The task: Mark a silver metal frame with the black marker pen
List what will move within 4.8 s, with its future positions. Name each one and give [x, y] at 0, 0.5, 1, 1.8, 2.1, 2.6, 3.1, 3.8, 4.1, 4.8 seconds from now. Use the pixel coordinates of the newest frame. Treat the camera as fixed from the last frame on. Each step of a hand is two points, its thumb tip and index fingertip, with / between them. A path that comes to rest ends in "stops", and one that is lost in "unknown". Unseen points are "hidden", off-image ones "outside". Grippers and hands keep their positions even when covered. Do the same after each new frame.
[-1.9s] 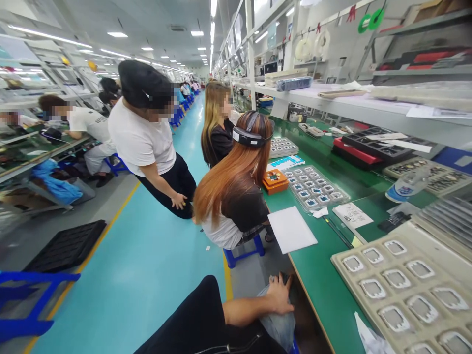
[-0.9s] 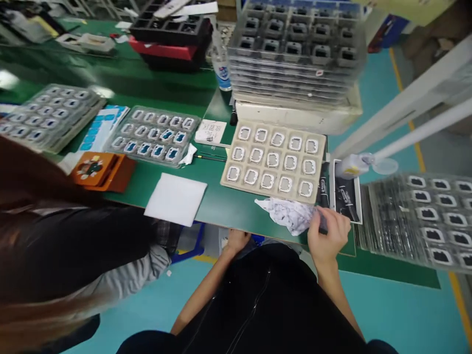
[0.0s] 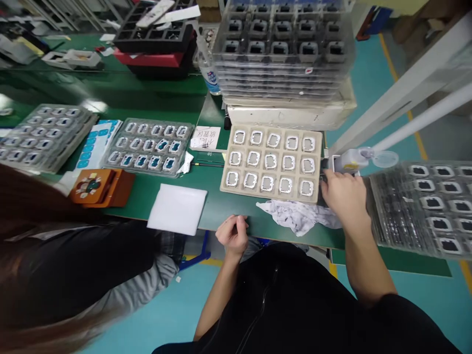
black marker pen: [324, 180] [324, 178] [334, 204] [376, 233] [344, 216] [348, 219] [323, 229] [298, 223] stops
silver metal frame: [232, 179] [232, 179] [232, 179] [232, 179] [231, 180] [232, 179] [266, 204] stops
left hand: [241, 219]/[247, 222] [246, 220]/[249, 222] [252, 223]/[255, 222] [239, 191]/[236, 182] [234, 184]/[231, 177] [234, 183]/[231, 171] [276, 216]/[265, 196] [274, 213]/[267, 200] stops
right hand: [323, 181]/[326, 180] [323, 182]/[328, 173] [349, 195]/[335, 187] [371, 227]/[376, 220] [348, 211]/[341, 210] [347, 212]/[341, 211] [299, 214]/[307, 209] [276, 211]/[279, 209] [276, 210]/[278, 209] [274, 214]/[274, 209]

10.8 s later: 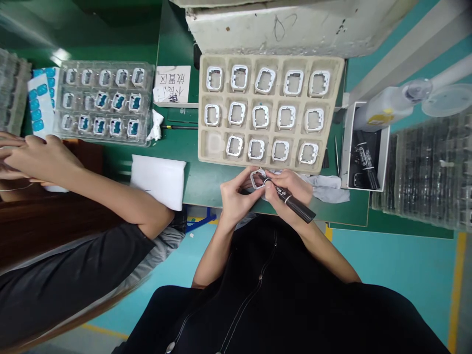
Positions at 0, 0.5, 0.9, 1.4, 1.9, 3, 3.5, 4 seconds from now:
black marker pen: [292, 202] [289, 202] [301, 205] [308, 201] [318, 205] [307, 201] [314, 199] [313, 200]
silver metal frame: [258, 178] [259, 179] [257, 180] [257, 183] [257, 187] [208, 148] stops
right hand: [268, 184]/[269, 187] [266, 183]/[266, 184] [271, 186]/[274, 185] [280, 186]/[285, 187] [293, 184]/[298, 186] [286, 181]/[290, 184] [289, 179]/[294, 183] [290, 180]/[295, 182]

